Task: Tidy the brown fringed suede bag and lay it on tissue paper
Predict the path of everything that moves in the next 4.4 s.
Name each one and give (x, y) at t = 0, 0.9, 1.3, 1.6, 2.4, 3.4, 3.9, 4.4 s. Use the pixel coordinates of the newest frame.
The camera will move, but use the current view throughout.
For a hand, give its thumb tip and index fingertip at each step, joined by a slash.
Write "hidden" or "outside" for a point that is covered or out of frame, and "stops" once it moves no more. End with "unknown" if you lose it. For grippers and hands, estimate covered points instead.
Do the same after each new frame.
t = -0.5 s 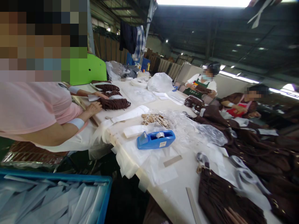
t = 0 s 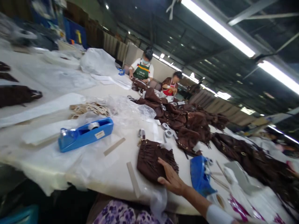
brown fringed suede bag: (154, 161) (164, 156) (163, 156) (165, 156) (163, 157) (166, 156) (162, 159) (164, 159)
folded white tissue paper pad: hidden (167, 174) (161, 175) (160, 177) (165, 177) (159, 176) hidden hidden
right hand: (159, 180)/(159, 162) (167, 166)/(165, 160) (179, 171)/(171, 160) (175, 172)/(172, 162) (179, 175)/(172, 164) (172, 174)/(167, 167) (169, 180)/(163, 171) (165, 188)/(162, 173)

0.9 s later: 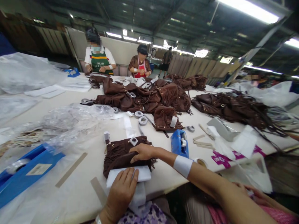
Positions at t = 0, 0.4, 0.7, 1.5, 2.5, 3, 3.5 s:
left hand: (133, 182)/(137, 172) (131, 182)/(136, 171) (131, 182)/(137, 171) (134, 185)/(140, 172) (127, 184)/(137, 174) (127, 187)/(130, 182) (124, 183)/(125, 174)
right hand: (133, 164)/(131, 158) (149, 162)/(140, 153) (145, 165)/(141, 155) (151, 164)/(141, 157) (138, 170)/(133, 165) (140, 176)/(131, 171) (138, 187)/(130, 174)

